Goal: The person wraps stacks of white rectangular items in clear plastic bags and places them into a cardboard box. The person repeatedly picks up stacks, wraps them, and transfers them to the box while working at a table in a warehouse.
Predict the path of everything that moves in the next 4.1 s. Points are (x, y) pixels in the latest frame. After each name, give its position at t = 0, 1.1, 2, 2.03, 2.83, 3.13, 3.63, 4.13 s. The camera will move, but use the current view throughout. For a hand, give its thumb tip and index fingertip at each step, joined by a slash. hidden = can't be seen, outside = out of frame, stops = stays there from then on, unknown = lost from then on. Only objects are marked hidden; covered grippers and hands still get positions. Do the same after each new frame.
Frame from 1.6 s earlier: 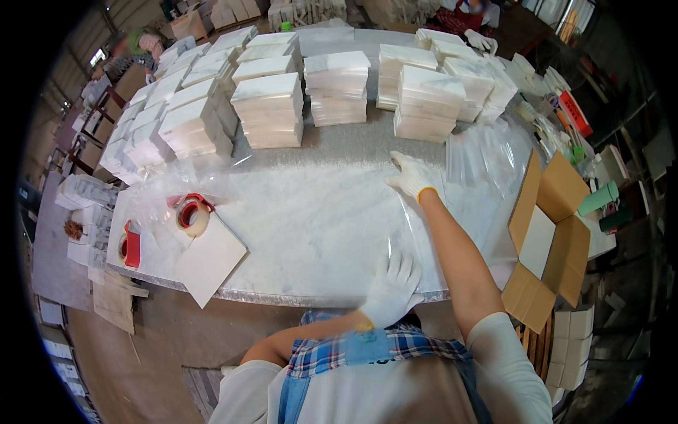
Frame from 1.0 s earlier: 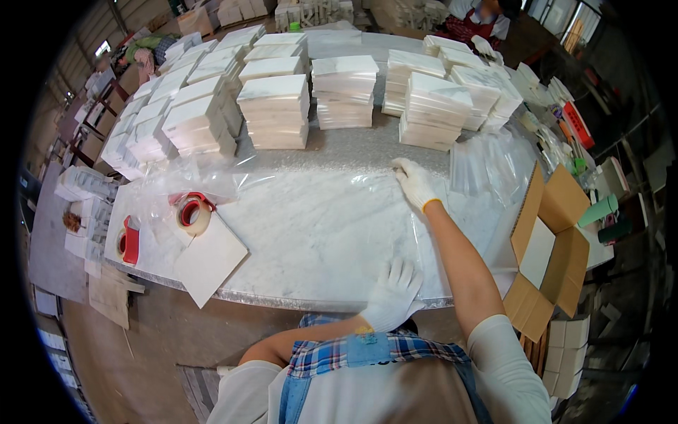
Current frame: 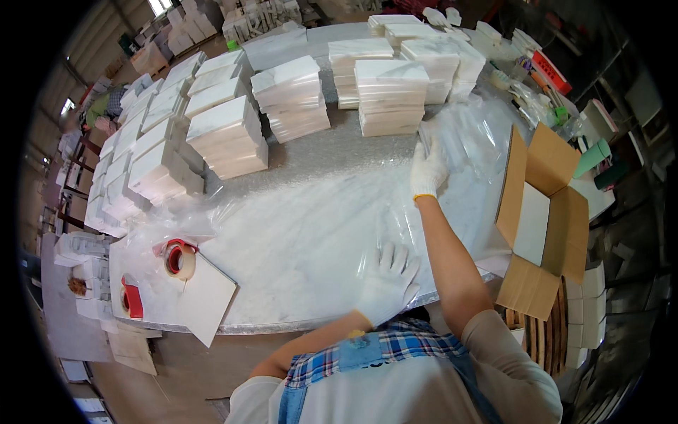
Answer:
clear plastic sheet: (394, 217) (376, 237) stops
white rectangular marble tile: (285, 74) (285, 74) (329, 148) (342, 162) (381, 211) stops
left hand: (416, 287)/(416, 259) (419, 285)/(416, 261) (420, 283)/(417, 257) (420, 284)/(417, 257) (420, 283)/(416, 257) (418, 281)/(414, 258) (374, 236)/(371, 197) (370, 232)/(377, 198)
right hand: (417, 143)/(430, 132) (305, 91)/(291, 59) (348, 168)/(337, 121) (362, 187)/(349, 140) (392, 234)/(375, 192) (391, 236)/(372, 190) (383, 266)/(383, 246) (382, 288)/(385, 271)

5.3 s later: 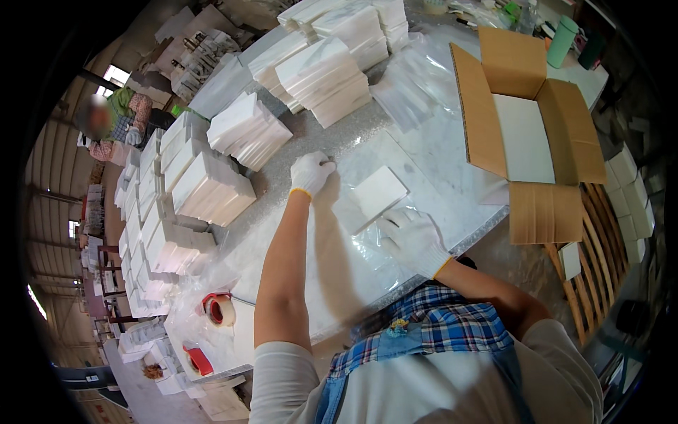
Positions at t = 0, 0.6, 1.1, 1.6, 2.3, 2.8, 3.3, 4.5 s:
clear plastic sheet: (376, 217) (375, 217) (379, 218) (386, 221) (392, 214) (389, 215) (387, 216) (383, 219)
left hand: (333, 165)/(326, 163) (329, 157)/(318, 155) (335, 162)/(330, 161) (319, 189)/(314, 189) (334, 176)/(304, 166) (333, 181)/(310, 172) (339, 173)/(338, 169) (241, 130)/(223, 102)
right hand: (386, 240)/(381, 223) (384, 239)/(379, 219) (389, 230)/(385, 215) (358, 139)/(362, 128) (379, 135)/(378, 126) (366, 135)/(368, 134) (371, 141)/(373, 137) (411, 217)/(398, 205)

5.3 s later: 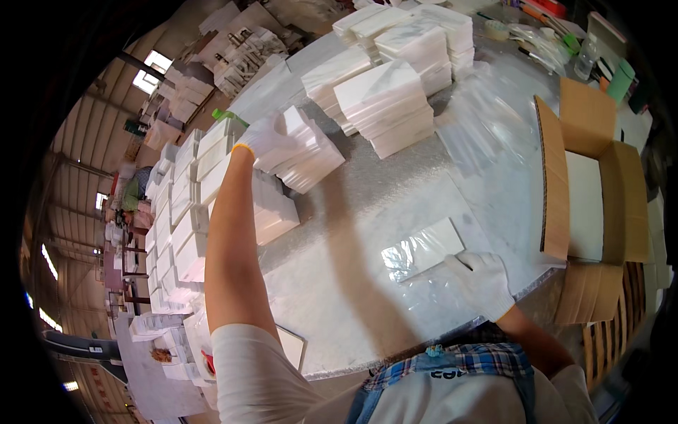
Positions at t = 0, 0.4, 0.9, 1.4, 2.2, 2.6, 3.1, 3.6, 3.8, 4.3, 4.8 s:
clear plastic sheet: (429, 270) (433, 272) (431, 272) (445, 290) (439, 283) (440, 302) (422, 210) (404, 208) (404, 204) (410, 218) (410, 223)
white rectangular marble tile: (273, 130) (277, 122) (350, 166) (432, 242) (424, 250) (427, 255) (428, 269) stops
left hand: (293, 140)/(282, 123) (295, 138)/(278, 123) (365, 190)/(343, 167) (441, 261)/(421, 224) (414, 267)/(408, 221) (401, 298)/(403, 255) (399, 239)/(397, 230) (386, 233)/(386, 231) (383, 229)/(383, 226) (389, 236)/(387, 239) (329, 174)/(309, 158)
right hand: (460, 273)/(451, 261) (459, 273)/(453, 261) (460, 271)/(451, 257) (473, 295)/(470, 286) (459, 336)/(457, 336) (483, 339)/(477, 344) (471, 187)/(459, 169) (438, 210)/(433, 202) (437, 204)/(439, 198) (439, 212)/(443, 198) (436, 213)/(439, 196)

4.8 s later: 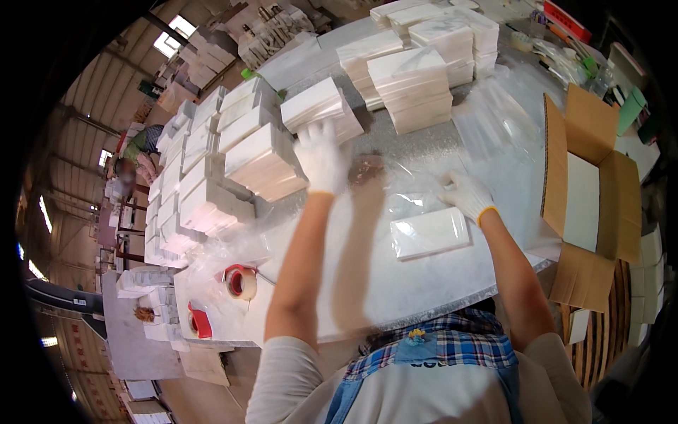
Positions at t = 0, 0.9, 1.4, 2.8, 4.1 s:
clear plastic sheet: (415, 201) (413, 196) (414, 226) (421, 174) (436, 252)
white rectangular marble tile: (309, 101) (306, 98) (408, 201) (428, 232) (428, 232)
left hand: (346, 143)/(330, 125) (316, 115)/(290, 101) (397, 220)/(388, 190) (411, 204)/(407, 180) (315, 129)/(307, 106)
right hand: (441, 194)/(445, 181) (440, 198)/(444, 186) (441, 193)/(443, 181) (447, 198)/(440, 181) (457, 323)/(455, 319)

